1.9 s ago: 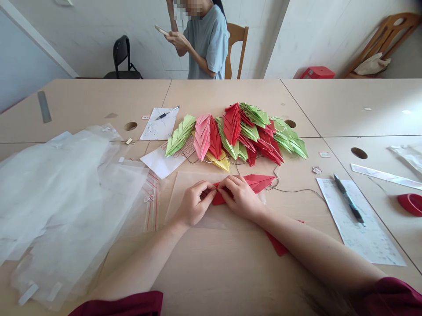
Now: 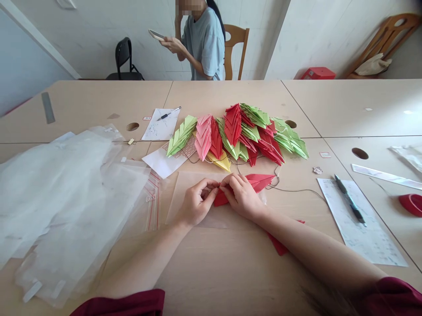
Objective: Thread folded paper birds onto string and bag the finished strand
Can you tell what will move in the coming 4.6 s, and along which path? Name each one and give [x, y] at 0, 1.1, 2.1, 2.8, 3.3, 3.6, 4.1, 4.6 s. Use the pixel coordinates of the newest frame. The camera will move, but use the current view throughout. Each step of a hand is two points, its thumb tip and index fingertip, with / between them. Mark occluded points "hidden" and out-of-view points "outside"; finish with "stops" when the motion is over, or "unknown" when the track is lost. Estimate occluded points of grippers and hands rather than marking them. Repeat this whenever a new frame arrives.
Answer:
left hand: [219, 190]/[220, 188] [218, 189]/[220, 189] [218, 189]/[218, 189] [219, 191]/[218, 193] [218, 191]/[219, 192] [216, 189]/[218, 189] [221, 191]/[220, 189] [207, 187]/[209, 192]
right hand: [224, 187]/[223, 190] [223, 187]/[223, 190] [224, 187]/[222, 187] [224, 186]/[223, 189] [225, 186]/[223, 190] [227, 183]/[224, 186] [225, 187]/[220, 187] [218, 200]/[215, 179]

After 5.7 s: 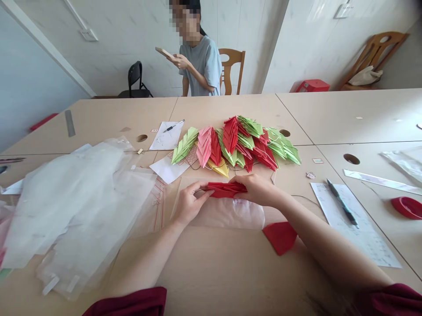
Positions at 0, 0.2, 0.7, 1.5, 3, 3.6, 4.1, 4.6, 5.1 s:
red folded paper bird stack: [222, 190] [219, 187] [214, 182] [212, 181] [222, 189] [224, 186] [220, 189] [220, 187] [214, 184]
red folded paper birds on string: [240, 187] [246, 187] [247, 177] [259, 181] hidden [258, 176] stops
left hand: [212, 191]/[211, 184] [208, 187]/[207, 185] [202, 184]/[202, 183] [201, 183]/[199, 186] [216, 196]/[220, 193] [206, 191]/[212, 185] [218, 196]/[219, 192] [220, 196]/[218, 195] [213, 189]/[209, 194]
right hand: [239, 194]/[233, 188] [246, 191]/[243, 186] [248, 179]/[250, 182] [272, 181]/[274, 178] [234, 187]/[232, 187] [242, 182]/[236, 170] [236, 189]/[232, 190] [239, 185]/[233, 180] [238, 183]/[232, 180]

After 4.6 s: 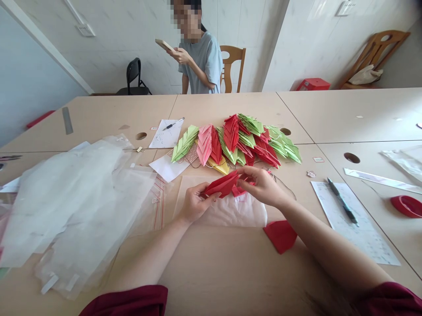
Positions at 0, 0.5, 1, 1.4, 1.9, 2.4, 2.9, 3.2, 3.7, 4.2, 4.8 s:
red folded paper bird stack: [221, 185] [215, 182] [225, 188] [230, 188] [234, 185] [233, 186] [224, 182] stops
clear plastic bag: [222, 205] [222, 205] [222, 205] [223, 210] [169, 201] [125, 193] [139, 196] stops
left hand: [221, 195]/[219, 193] [214, 188]/[210, 192] [219, 196]/[222, 189] [211, 201]/[205, 183] unknown
right hand: [240, 183]/[234, 178] [239, 181]/[232, 178] [231, 195]/[228, 188] [233, 187]/[238, 189] [238, 185]/[241, 185] [237, 186]/[241, 186] [233, 184]/[229, 184] [234, 182]/[236, 169] [232, 187]/[228, 186] [229, 194]/[226, 194] [237, 183]/[237, 186]

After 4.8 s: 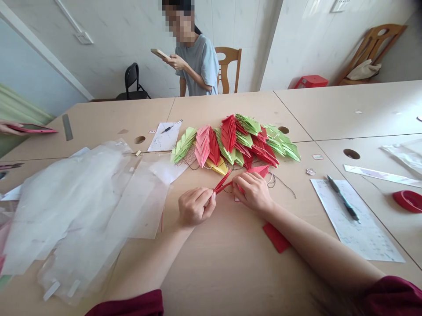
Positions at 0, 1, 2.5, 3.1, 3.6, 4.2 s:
red folded paper bird stack: [222, 183] [223, 183] [222, 181] [216, 177] [217, 187] [220, 185]
left hand: [212, 196]/[215, 197] [216, 196]/[220, 191] [219, 193]/[222, 197] [214, 191]/[214, 193] [202, 191]/[208, 185] [198, 186]/[197, 171]
right hand: [236, 184]/[235, 187] [227, 193]/[221, 192] [225, 191]/[225, 193] [235, 181]/[234, 181] [238, 187]/[234, 185] [233, 186]/[232, 190]

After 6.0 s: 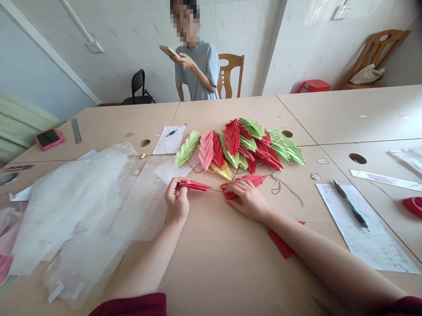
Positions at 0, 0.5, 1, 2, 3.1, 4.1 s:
red folded paper bird stack: [194, 185] [199, 182] [225, 185] [227, 192] [229, 185] [222, 181]
left hand: [184, 187]/[188, 183] [190, 185]/[189, 181] [214, 193]/[214, 188] [221, 204]/[225, 204] [222, 202]/[228, 197] [218, 193]/[215, 194]
right hand: [229, 201]/[225, 195] [229, 201]/[226, 198] [236, 189]/[234, 190] [233, 194]/[230, 197] [230, 197]/[227, 198] [233, 190]/[234, 184]

